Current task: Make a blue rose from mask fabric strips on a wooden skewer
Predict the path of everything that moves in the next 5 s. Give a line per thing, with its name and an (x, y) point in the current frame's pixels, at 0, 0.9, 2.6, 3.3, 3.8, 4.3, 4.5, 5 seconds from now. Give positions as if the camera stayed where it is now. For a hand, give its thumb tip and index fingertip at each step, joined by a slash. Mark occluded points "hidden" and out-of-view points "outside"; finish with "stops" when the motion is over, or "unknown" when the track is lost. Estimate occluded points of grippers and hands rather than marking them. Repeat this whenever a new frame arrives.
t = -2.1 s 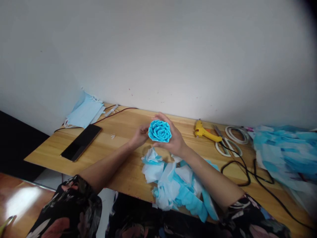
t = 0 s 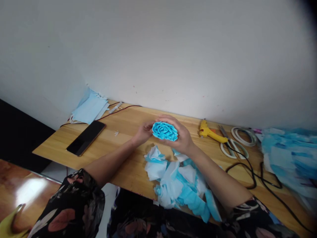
right hand: (157, 142)/(157, 122) (158, 140)/(157, 118) (158, 143)/(161, 109) (159, 143)/(160, 112) (160, 136)/(162, 118) (161, 143)/(165, 105) stops

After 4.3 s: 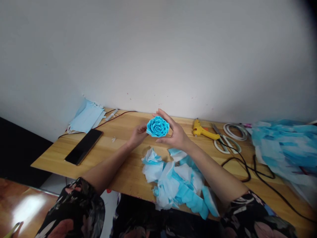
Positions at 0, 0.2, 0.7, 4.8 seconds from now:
right hand: (153, 144)/(155, 109) (153, 144)/(154, 109) (152, 143)/(155, 108) (161, 122)/(158, 120)

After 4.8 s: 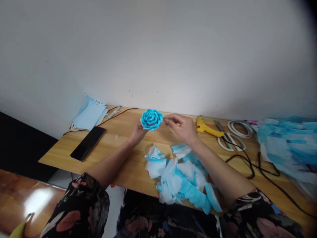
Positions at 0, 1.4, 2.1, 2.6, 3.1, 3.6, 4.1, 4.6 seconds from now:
right hand: (164, 120)/(161, 118) (174, 143)/(170, 143) (174, 143)/(170, 143) (174, 142)/(170, 144) (174, 143)/(170, 143) (174, 143)/(170, 143) (174, 143)/(170, 144) (176, 141)/(171, 141)

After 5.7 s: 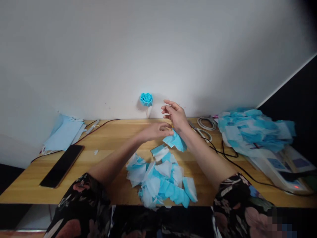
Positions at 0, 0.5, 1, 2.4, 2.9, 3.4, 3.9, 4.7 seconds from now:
blue and white mask fabric strip: (175, 141) (170, 147) (166, 149) stops
left hand: (174, 133)/(171, 131) (168, 151)/(176, 139) (146, 114)/(147, 113) (141, 109)/(140, 101) (140, 115)/(139, 117) (143, 125)/(142, 129) stops
right hand: (166, 106)/(164, 102) (178, 100)/(177, 95) (162, 103)/(160, 100) (157, 106)/(156, 99) (181, 113)/(178, 114) (194, 123)/(192, 123) (203, 132)/(202, 131) (214, 125)/(211, 123)

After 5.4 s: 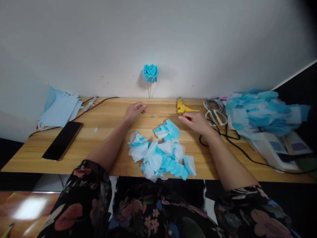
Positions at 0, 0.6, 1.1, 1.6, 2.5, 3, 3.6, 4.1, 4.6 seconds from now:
left hand: (146, 106)/(145, 109) (154, 111)/(153, 113) (149, 95)/(148, 94) (150, 91)/(150, 92) (149, 92)/(150, 93) (149, 92)/(150, 94) (146, 90)/(147, 89) (138, 66)/(139, 63) (145, 71)/(145, 65)
right hand: (179, 117)/(183, 123) (167, 128)/(165, 123) (174, 116)/(172, 118) (174, 115)/(172, 120) (174, 115)/(173, 120) (174, 115)/(173, 120) (175, 114)/(173, 121) stops

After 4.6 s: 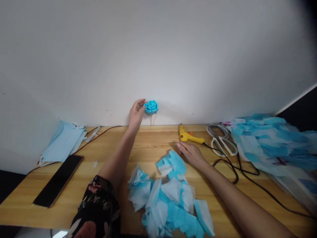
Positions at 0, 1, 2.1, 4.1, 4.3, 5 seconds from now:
left hand: (145, 105)/(144, 100) (152, 112)/(142, 101) (145, 128)/(145, 130) (92, 202)/(95, 198) (94, 196)/(96, 196) (109, 173)/(113, 173)

